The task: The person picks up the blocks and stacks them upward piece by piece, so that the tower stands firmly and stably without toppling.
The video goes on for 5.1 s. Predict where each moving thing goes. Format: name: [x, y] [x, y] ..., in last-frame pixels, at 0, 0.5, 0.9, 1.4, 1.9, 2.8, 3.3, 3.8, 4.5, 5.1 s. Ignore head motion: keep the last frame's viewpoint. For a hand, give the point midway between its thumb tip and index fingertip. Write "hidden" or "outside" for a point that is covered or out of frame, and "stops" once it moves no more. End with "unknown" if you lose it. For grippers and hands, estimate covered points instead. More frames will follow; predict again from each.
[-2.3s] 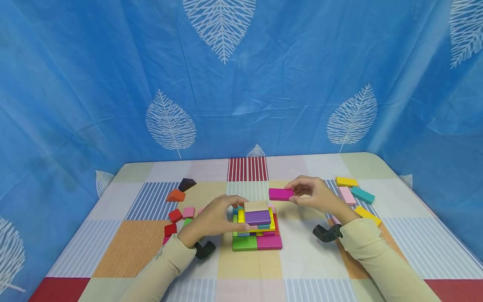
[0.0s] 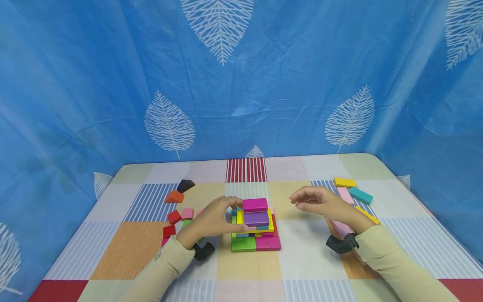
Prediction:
light pink rectangular block: [342, 227] [342, 227] [342, 227] [325, 222] [309, 214] [268, 217] [258, 216] stops
right hand: [296, 204] [329, 213] [341, 221] [332, 224] [316, 215] [276, 219] [267, 220] [267, 210] [277, 208] [329, 217]

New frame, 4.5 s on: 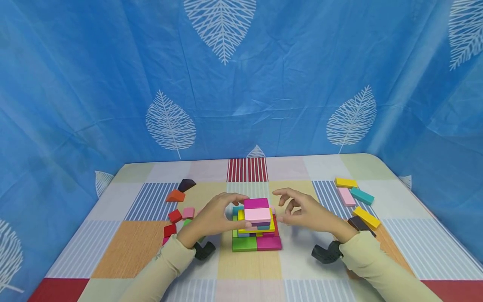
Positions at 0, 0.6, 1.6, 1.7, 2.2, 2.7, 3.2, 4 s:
natural wood rectangular block: hidden hidden [356, 255] [343, 251] [310, 228] [284, 205] [262, 200] [256, 201]
right hand: [278, 208] [330, 217] [353, 248] [348, 248] [319, 230] [290, 207] [270, 202] [267, 201]

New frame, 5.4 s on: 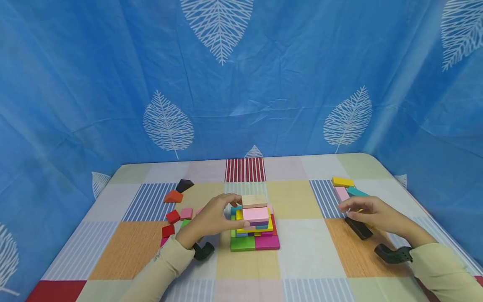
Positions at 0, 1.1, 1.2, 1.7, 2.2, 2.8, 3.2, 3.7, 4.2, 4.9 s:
dark brown rectangular block: [358, 227] [338, 229] [333, 230] [303, 215] [276, 211] [260, 211] [256, 211] stops
right hand: [346, 213] [343, 231] [337, 230] [308, 217] [281, 213] [265, 215] [263, 214] [262, 214] [289, 208] [350, 208]

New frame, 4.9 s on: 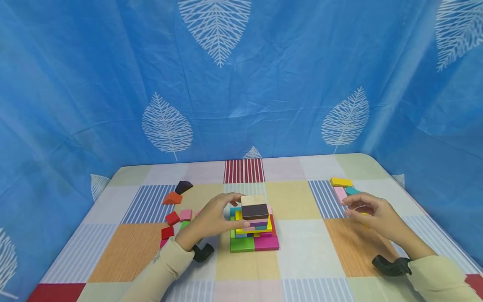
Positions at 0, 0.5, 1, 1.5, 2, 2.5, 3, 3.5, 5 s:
yellow rectangular block: [364, 218] [364, 218] [361, 215] [340, 204] [312, 201] [285, 197] [262, 197] [253, 198] [253, 197]
right hand: [348, 208] [370, 217] [370, 222] [349, 211] [322, 204] [293, 199] [270, 198] [261, 198] [340, 196]

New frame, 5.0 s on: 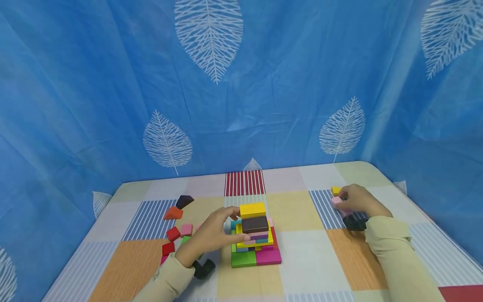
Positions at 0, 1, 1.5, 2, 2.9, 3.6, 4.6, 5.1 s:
light pink rectangular block: [338, 202] [305, 196] [278, 199] [260, 220] [255, 219] stops
small pink square block: hidden hidden hidden hidden hidden [202, 229] [219, 208] [241, 204]
left hand: [248, 225] [247, 225] [248, 225] [247, 225] [247, 216] [219, 206] [220, 210] [243, 205]
right hand: [341, 204] [315, 199] [289, 201] [271, 221] [265, 214] stops

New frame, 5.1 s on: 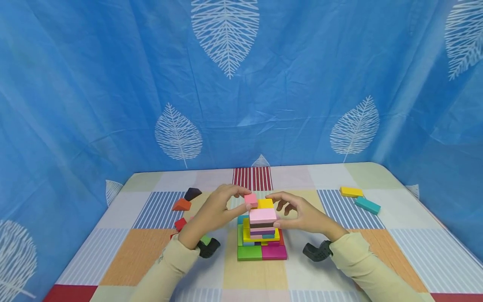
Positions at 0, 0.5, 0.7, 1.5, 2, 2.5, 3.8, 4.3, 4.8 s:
small pink square block: [195, 222] [195, 222] [195, 222] [195, 222] [195, 221] [208, 208] [268, 201] stops
left hand: [252, 201] [255, 202] [246, 197] [200, 219] [198, 224] [211, 214] [271, 205] [256, 202] [254, 201]
right hand: [272, 212] [272, 212] [272, 212] [271, 212] [271, 213] [272, 213] [272, 213] [271, 203] [271, 203]

